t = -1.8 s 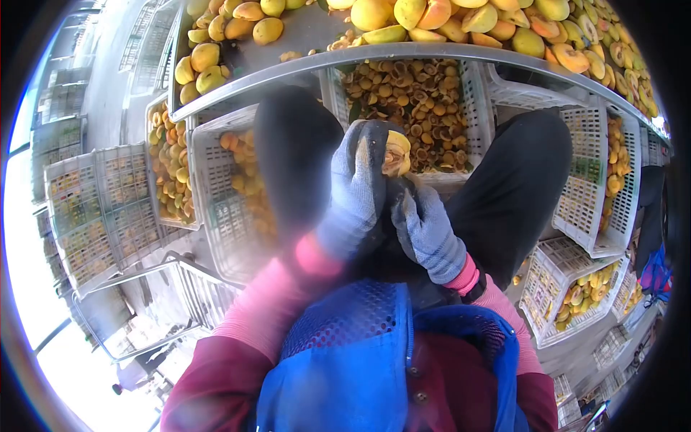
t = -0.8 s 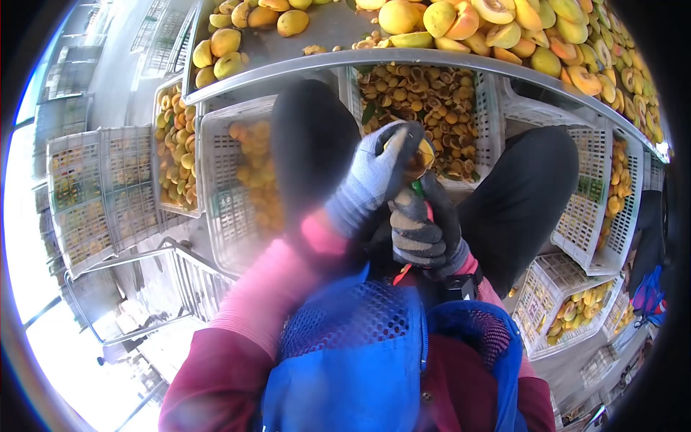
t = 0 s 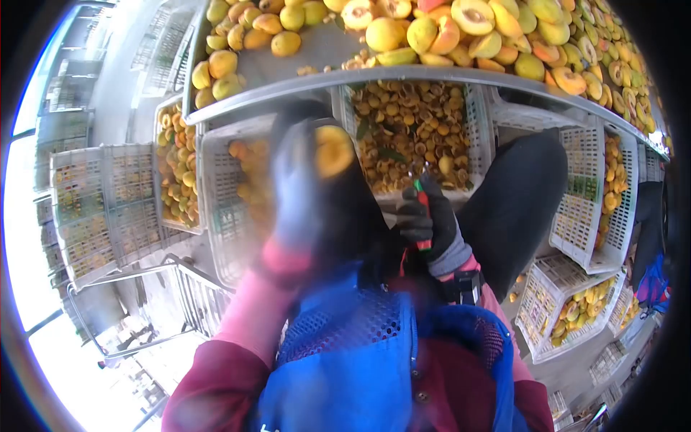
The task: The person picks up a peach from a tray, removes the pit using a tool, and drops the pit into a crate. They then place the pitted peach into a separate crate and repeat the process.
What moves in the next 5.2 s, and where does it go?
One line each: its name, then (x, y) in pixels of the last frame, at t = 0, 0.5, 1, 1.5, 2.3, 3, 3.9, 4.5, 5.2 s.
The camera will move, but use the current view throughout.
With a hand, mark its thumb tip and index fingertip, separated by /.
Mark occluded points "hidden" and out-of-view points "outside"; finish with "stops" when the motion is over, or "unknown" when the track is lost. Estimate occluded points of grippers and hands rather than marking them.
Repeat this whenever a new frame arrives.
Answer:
red and green pitting tool: (420, 197) (427, 175) (398, 144) (420, 158) (452, 182) (422, 165) (417, 163) (453, 137) (413, 170)
yellow peach half: (285, 43) (285, 43) (381, 122) (362, 153) (363, 161) hidden hidden hidden hidden
yellow peach half: hidden hidden hidden hidden hidden hidden hidden (412, 142) (367, 141)
left hand: (319, 148)/(312, 123) (294, 45)/(284, 27) (366, 90)/(389, 87) (343, 155)/(340, 129) (357, 140)/(356, 124) outside (312, 15)/(321, 3) (370, 141)/(379, 114) (359, 131)/(366, 121)
right hand: (429, 177)/(421, 193) (433, 155)/(415, 168) (392, 156)/(394, 138) (379, 188)/(364, 201) (454, 170)/(450, 195) (428, 145)/(411, 160) (424, 149)/(408, 165) (429, 150)/(421, 130) (400, 186)/(402, 166)

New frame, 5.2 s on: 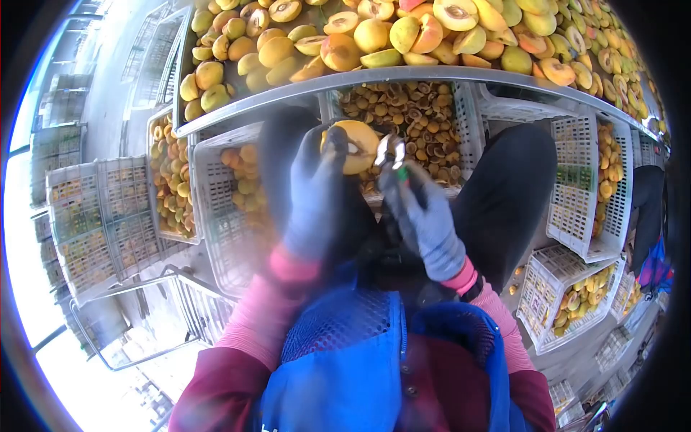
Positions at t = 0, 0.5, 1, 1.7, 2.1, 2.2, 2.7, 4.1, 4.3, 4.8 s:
red and green pitting tool: (401, 173) (392, 186) (394, 182) (394, 225) (399, 213) (398, 211) (409, 198) (403, 118) (400, 126) (388, 171)
yellow peach half: (352, 147) (374, 157) (377, 154) (383, 176) (392, 180) (398, 179) (351, 169) hidden hidden hidden
yellow peach half: (275, 51) (275, 51) (275, 51) (275, 51) (275, 51) (275, 51) (275, 51) (371, 124) (368, 132) (372, 148)
left hand: (343, 138)/(350, 127) (352, 149)/(359, 130) (365, 149)/(368, 131) (382, 168)/(385, 152) (397, 171)/(408, 163) (394, 169)/(410, 165) (346, 155)/(355, 152) (355, 141)/(364, 104) (356, 143)/(347, 104) (365, 146)/(363, 130)
right hand: (388, 189)/(389, 169) (385, 205)/(387, 174) (389, 196)/(385, 168) (395, 198)/(382, 235) (407, 196)/(409, 232) (407, 196)/(411, 234) (414, 186)/(412, 222) (392, 117)/(386, 128) (383, 130)/(379, 127) (384, 184)/(391, 157)

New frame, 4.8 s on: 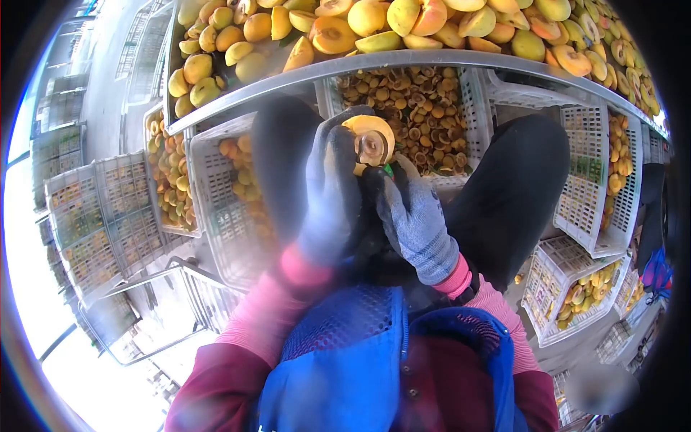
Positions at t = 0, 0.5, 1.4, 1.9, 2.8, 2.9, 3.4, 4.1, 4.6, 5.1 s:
red and green pitting tool: (387, 170) (395, 186) (403, 208) (404, 203) (394, 175) (394, 182) (436, 156) (423, 129) (387, 137) (391, 163)
yellow peach half: (369, 141) (382, 156) (395, 168) (383, 167) (375, 177) (377, 167) (260, 162) hidden hidden hidden
yellow peach half: hidden hidden hidden hidden hidden hidden hidden hidden (345, 107) (375, 134)
left hand: (360, 143)/(358, 124) (377, 147)/(376, 125) (390, 151)/(406, 148) (375, 152)/(381, 147) (354, 150)/(386, 156) (365, 160)/(382, 148) (233, 157)/(247, 143) (257, 69)/(233, 64) (307, 96)/(327, 82) (359, 129)/(358, 114)
right hand: (382, 185)/(390, 153) (383, 204)/(386, 172) (409, 184)/(406, 227) (418, 183)/(421, 226) (384, 190)/(390, 162) (387, 190)/(393, 166) (419, 166)/(430, 146) (420, 137)/(413, 130) (401, 146)/(392, 132) (384, 177)/(391, 166)

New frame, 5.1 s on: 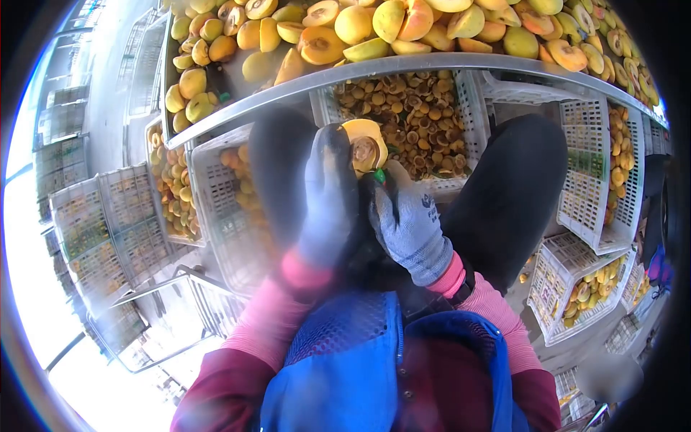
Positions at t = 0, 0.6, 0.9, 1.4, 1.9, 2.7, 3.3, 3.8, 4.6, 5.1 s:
red and green pitting tool: (379, 175) (389, 188) (383, 226) (419, 199) (392, 189) (366, 180) (384, 188) (386, 216) (401, 176) (369, 168)
yellow peach half: (363, 147) (380, 158) (378, 166) (358, 174) hidden hidden hidden hidden hidden hidden
yellow peach half: (257, 67) (257, 67) (257, 67) (257, 67) (283, 87) (353, 151) (373, 162) (378, 178) hidden hidden
yellow peach half: (289, 67) (289, 67) (289, 67) (289, 67) (289, 67) (289, 67) (289, 67) (289, 67) (282, 51) (350, 136)
left hand: (346, 143)/(345, 127) (361, 157)/(359, 139) (368, 153)/(377, 136) (351, 168)/(347, 150) (255, 74)/(236, 66) (354, 159)/(338, 117) (363, 171)/(365, 138) (360, 158)/(381, 156) (287, 57)/(269, 48) (341, 133)/(330, 104)
right hand: (372, 190)/(380, 178) (382, 203)/(381, 182) (384, 203)/(367, 213) (420, 191)/(413, 224) (397, 168)/(383, 194) (360, 196)/(358, 171) (380, 197)/(367, 180) (400, 194)/(395, 233) (406, 150)/(386, 174) (358, 181)/(361, 153)

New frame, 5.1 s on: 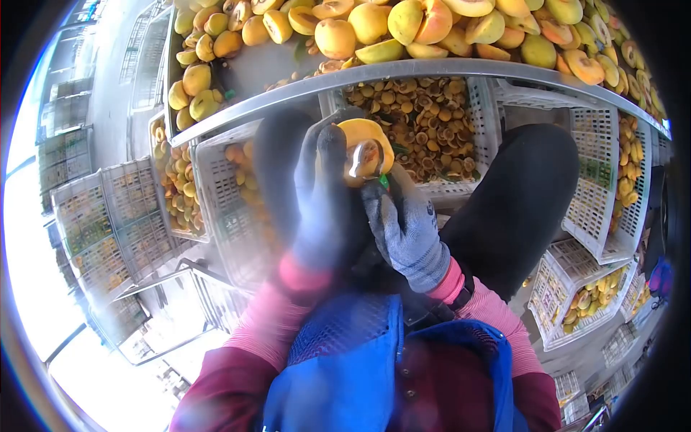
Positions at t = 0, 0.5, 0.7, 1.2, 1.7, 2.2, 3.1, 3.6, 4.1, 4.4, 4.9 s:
red and green pitting tool: (382, 180) (389, 232) (396, 235) (400, 200) (418, 175) (387, 185) (399, 236) (415, 210) (407, 189) (413, 176) (412, 151)
yellow peach half: (365, 149) (391, 175) (394, 179) hidden hidden hidden hidden hidden hidden hidden hidden
orange-red peach half: (335, 38) (335, 38) (335, 38) (335, 38) (328, 30) (372, 156) (387, 184) (329, 180) hidden hidden hidden
left hand: (355, 144)/(344, 113) (373, 158)/(381, 139) (386, 165)/(390, 145) (215, 149)/(209, 143) (343, 48)/(323, 29) (375, 167)/(356, 127) (386, 176)/(394, 151) (325, 183)/(302, 153) outside (296, 18)/outside (391, 207)/(400, 140)
right hand: (370, 193)/(375, 163) (389, 214)/(376, 227) (405, 204)/(388, 249) (407, 179)/(395, 213) (426, 149)/(405, 176) (384, 203)/(381, 170) (407, 210)/(391, 251) (419, 190)/(416, 229) (413, 164)/(395, 193) (422, 153)/(403, 180) (433, 156)/(396, 175)

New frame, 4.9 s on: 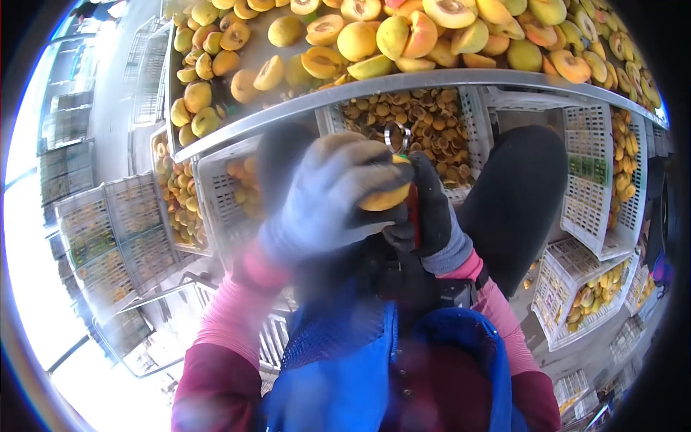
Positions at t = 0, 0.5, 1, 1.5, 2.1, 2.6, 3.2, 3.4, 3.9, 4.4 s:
red and green pitting tool: (402, 162) (397, 193) (384, 222) (387, 225) (391, 246) (400, 234) (394, 206) (408, 199) (382, 170) (387, 193)
yellow peach half: (385, 189) (359, 186) (368, 193) (374, 202) (378, 206) (372, 197) hidden hidden hidden hidden
pale yellow peach half: (269, 73) (269, 73) (269, 73) (269, 73) (269, 73) (269, 73) (269, 73) (278, 68) (346, 164) (358, 171)
left hand: (384, 215)/(387, 153) (330, 174)/(343, 154) (371, 195)/(351, 159) (370, 193)/(370, 176) (377, 195)/(384, 181) (344, 175)/(369, 173) (251, 84)/(232, 82) (283, 77)/(271, 56) (315, 172)/(330, 142) (360, 190)/(339, 158)
right hand: (422, 165)/(388, 185) (385, 213)/(384, 171) (381, 235)/(388, 223) (382, 240)/(387, 213) (400, 225)/(390, 264) (409, 217)/(409, 254) (402, 188)/(389, 211) (414, 178)/(396, 199) (368, 182)/(361, 177) (379, 211)/(380, 186)

